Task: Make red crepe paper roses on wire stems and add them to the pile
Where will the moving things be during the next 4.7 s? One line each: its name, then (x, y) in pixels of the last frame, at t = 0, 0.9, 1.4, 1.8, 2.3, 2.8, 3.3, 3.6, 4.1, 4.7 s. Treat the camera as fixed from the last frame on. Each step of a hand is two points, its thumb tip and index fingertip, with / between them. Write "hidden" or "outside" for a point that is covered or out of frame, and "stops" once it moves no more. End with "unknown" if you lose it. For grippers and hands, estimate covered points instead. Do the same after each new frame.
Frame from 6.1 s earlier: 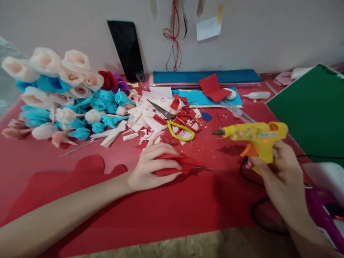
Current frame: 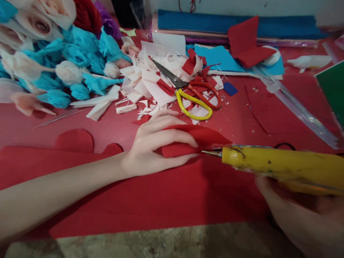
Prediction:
yellow hot glue gun: hidden hidden (305, 122) (271, 124) (273, 128) stops
left hand: (196, 154)/(195, 147) (197, 152)/(193, 144) (195, 149)/(191, 142) (196, 150)/(191, 142) (195, 149)/(191, 140) (194, 149)/(191, 142) (193, 148)/(194, 144) (189, 146)/(193, 145) (188, 147)/(194, 146) (196, 154)/(195, 140)

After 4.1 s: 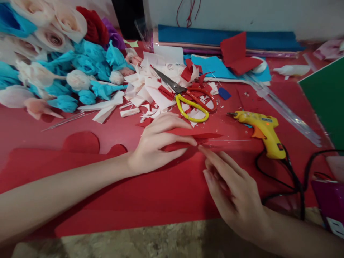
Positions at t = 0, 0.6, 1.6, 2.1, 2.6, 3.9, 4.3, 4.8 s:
red crepe paper rose on wire stem: (191, 139) (192, 138) (209, 146) (203, 152) (202, 156) stops
left hand: (189, 145)/(194, 144) (195, 151)/(194, 138) (200, 153)/(201, 115) (213, 165)/(211, 153) (210, 168)/(202, 155) (209, 166)/(200, 154) (210, 166)/(198, 154) (207, 165)/(207, 143)
right hand: (208, 173)/(199, 148) (205, 159)/(207, 149) (226, 162)/(222, 158) (221, 164)/(221, 154) (222, 166)/(224, 157) (220, 163)/(219, 154) (224, 163)/(225, 163) (232, 154)/(228, 152)

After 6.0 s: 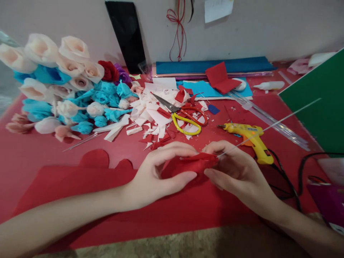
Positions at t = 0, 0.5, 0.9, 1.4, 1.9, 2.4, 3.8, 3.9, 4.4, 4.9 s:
red crepe paper rose on wire stem: (190, 165) (190, 168) (190, 169) (193, 171) (193, 170) (192, 172) (191, 174) (195, 172) (190, 172) (188, 168)
left hand: (192, 174)/(202, 159) (197, 178)/(205, 165) (192, 170)/(204, 166) (191, 170)/(204, 171) (193, 171)/(205, 170) (196, 177)/(202, 163) (201, 188)/(211, 159) (195, 173)/(208, 154) (199, 181)/(205, 170) (196, 172)/(201, 168)
right hand: (204, 170)/(206, 158) (203, 169)/(205, 161) (199, 175)/(204, 165) (199, 174)/(203, 165) (202, 171)/(207, 165) (198, 172)/(207, 162) (214, 163)/(214, 164) (215, 162)/(217, 165) (202, 170)/(209, 168) (199, 167)/(205, 164)

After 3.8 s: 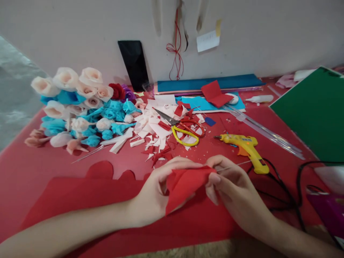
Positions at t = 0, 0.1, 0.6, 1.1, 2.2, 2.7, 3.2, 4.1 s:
red crepe paper rose on wire stem: (188, 183) (191, 181) (188, 181) (186, 178) (184, 169) (181, 170) (181, 169) (182, 167)
left hand: (197, 196)/(204, 168) (191, 182)/(202, 164) (196, 190)/(202, 180) (194, 181)/(198, 178) (187, 168)/(186, 162) (186, 169)/(184, 160) (187, 169)/(184, 163) (189, 169)/(188, 163)
right hand: (208, 172)/(208, 173) (209, 171)/(211, 174) (198, 179)/(205, 177) (196, 176)/(201, 174) (195, 164)/(204, 167) unknown

